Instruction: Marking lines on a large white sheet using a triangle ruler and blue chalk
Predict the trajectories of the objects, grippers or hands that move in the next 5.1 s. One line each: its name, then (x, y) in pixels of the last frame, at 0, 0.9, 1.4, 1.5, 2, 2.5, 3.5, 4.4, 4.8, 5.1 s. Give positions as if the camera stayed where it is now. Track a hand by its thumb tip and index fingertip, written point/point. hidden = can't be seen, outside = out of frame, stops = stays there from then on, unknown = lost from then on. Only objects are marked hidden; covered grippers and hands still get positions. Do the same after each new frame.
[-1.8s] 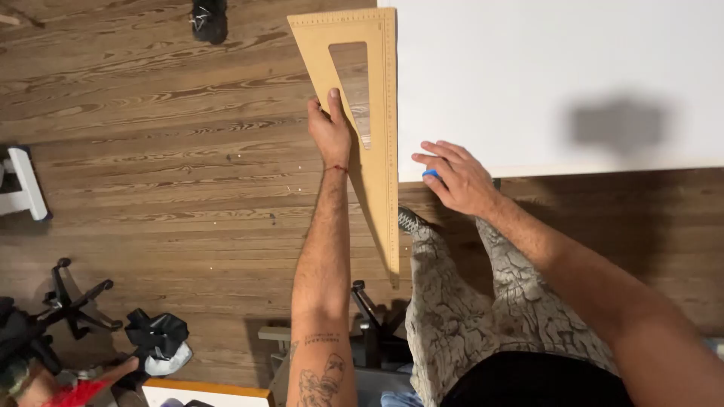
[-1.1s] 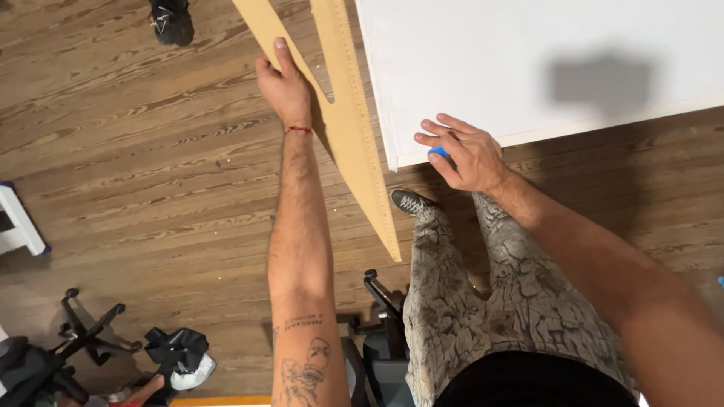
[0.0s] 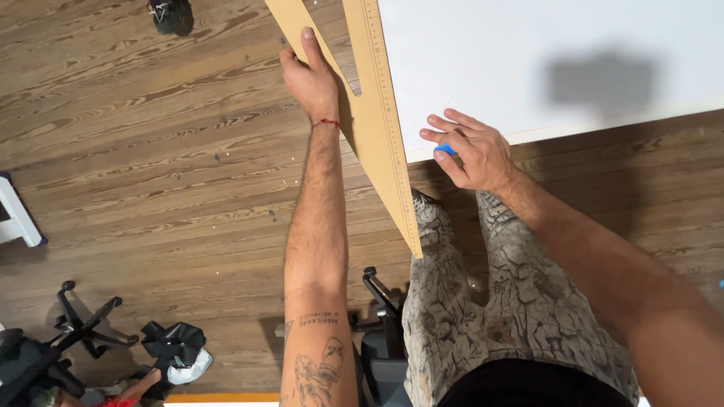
blue tailor's chalk: (443, 149) (442, 149) (443, 148) (443, 149) (443, 149) (392, 98) (392, 97) outside outside outside
left hand: (304, 32)/(309, 59) (308, 45)/(313, 64) (307, 46)/(314, 67) (309, 46)/(311, 61) (308, 43)/(311, 64) (309, 39)/(307, 57) outside outside stops
right hand: (436, 149)/(426, 131) (434, 148)/(423, 132) (435, 150)/(422, 134) (435, 152)/(422, 135) (435, 150)/(421, 133) (383, 101)/(388, 91) (389, 101)/(376, 79) outside outside outside

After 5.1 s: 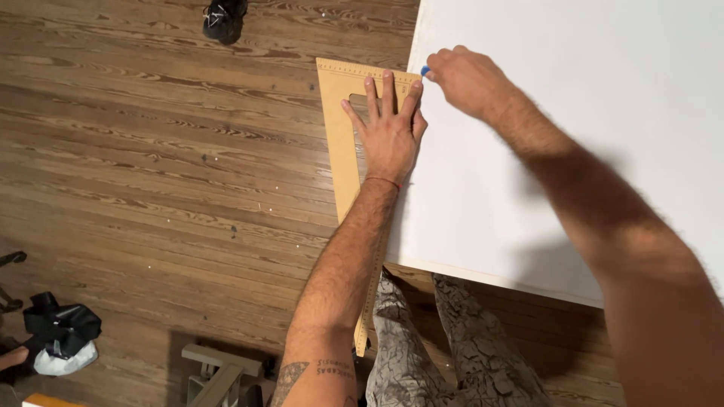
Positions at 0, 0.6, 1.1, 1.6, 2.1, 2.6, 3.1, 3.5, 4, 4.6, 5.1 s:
tan triangle ruler: (366, 173) (368, 169) (367, 169) (366, 177) (378, 181) (423, 194) (484, 208) (485, 203) (484, 197) stops
blue tailor's chalk: (425, 71) (427, 69) (428, 68) (476, 68) (517, 157) (526, 153) (522, 165) (522, 162) (523, 160) (540, 99) (440, 66)
left hand: (418, 112)/(418, 85) (418, 112)/(419, 83) (416, 110)/(419, 83) (414, 111)/(416, 85) (412, 106)/(351, 74) (446, 130)/(352, 102) (514, 138)/(429, 114) (459, 123)/(435, 98) (452, 118)/(433, 91) (456, 116)/(436, 89) (469, 120)/(435, 90)
right hand: (429, 76)/(437, 78) (428, 74)/(440, 76) (430, 73)/(443, 75) (478, 72)/(489, 82) (516, 163)/(517, 146) (524, 156)/(523, 132) (520, 170)/(520, 150) (523, 167)/(522, 160) (522, 165)/(520, 158) (548, 103)/(537, 108) (443, 64)/(436, 57)

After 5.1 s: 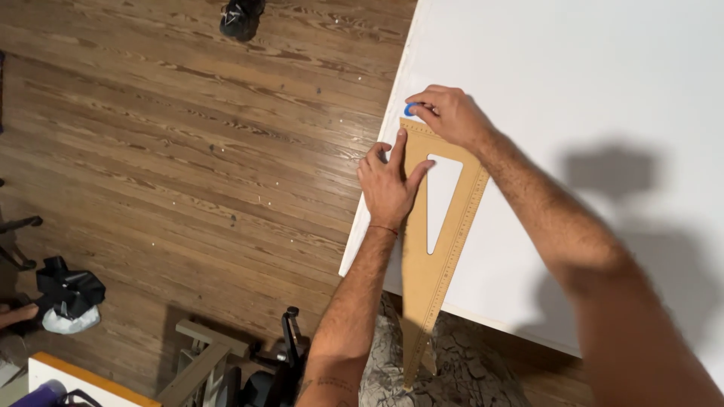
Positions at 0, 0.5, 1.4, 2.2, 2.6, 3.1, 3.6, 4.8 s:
tan triangle ruler: (437, 230) (436, 231) (434, 225) (439, 242) (445, 241) (474, 251) (500, 257) (507, 256)
blue tailor's chalk: (411, 110) (428, 120) (524, 295) (414, 335) (417, 336) (446, 348) (471, 356) (555, 322)
left hand: (431, 162)/(404, 132) (430, 163)/(402, 133) (427, 161)/(396, 129) (419, 160)/(398, 160) (434, 167)/(406, 157) (472, 182)/(445, 155) (508, 188)/(477, 156) (565, 229)/(562, 181)
right hand: (414, 109)/(408, 101) (428, 125)/(425, 119) (529, 301)/(519, 286) (419, 338)/(416, 331) (423, 338)/(420, 331) (451, 352)/(448, 343) (476, 361)/(472, 350) (557, 326)/(553, 317)

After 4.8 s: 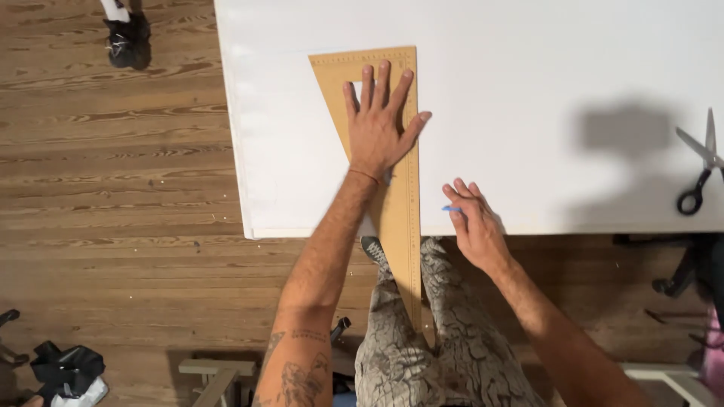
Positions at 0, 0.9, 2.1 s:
blue tailor's chalk: (451, 209) (452, 212) (420, 47)
right hand: (452, 212)/(450, 206) (453, 215)/(452, 207) (422, 49)/(421, 39)

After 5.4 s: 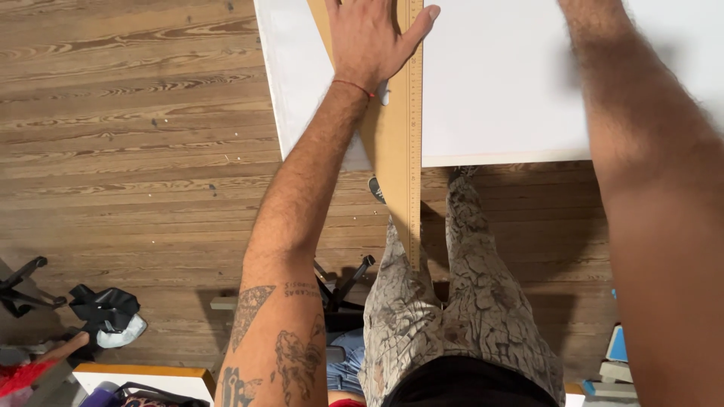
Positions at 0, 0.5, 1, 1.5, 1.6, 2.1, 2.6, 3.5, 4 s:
tan triangle ruler: hidden hidden (378, 78) (379, 75) (380, 74) (382, 74) (381, 75) (377, 73) (318, 87)

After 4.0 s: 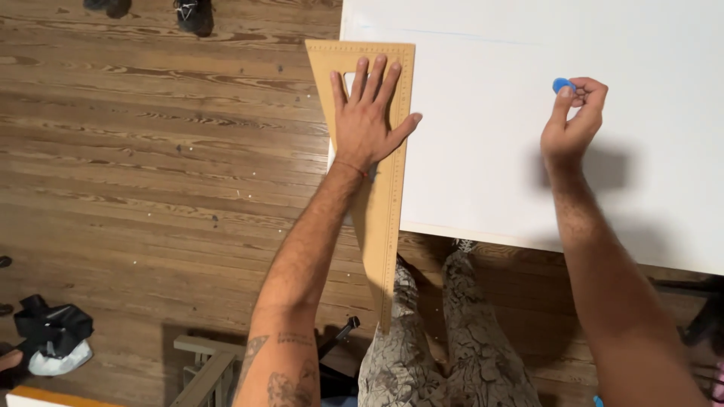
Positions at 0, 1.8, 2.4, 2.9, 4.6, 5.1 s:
tan triangle ruler: (378, 154) (357, 150) (353, 143) (352, 143) hidden hidden
blue tailor's chalk: (562, 86) (554, 90) (463, 26) (422, 24) hidden hidden
left hand: (420, 116)/(396, 62) (400, 103)/(375, 64) (399, 110)/(375, 54) (397, 110)/(374, 54) unknown
right hand: (572, 91)/(572, 85) (569, 88)/(568, 93) (468, 29)/(469, 24) (424, 26)/(425, 22) unknown

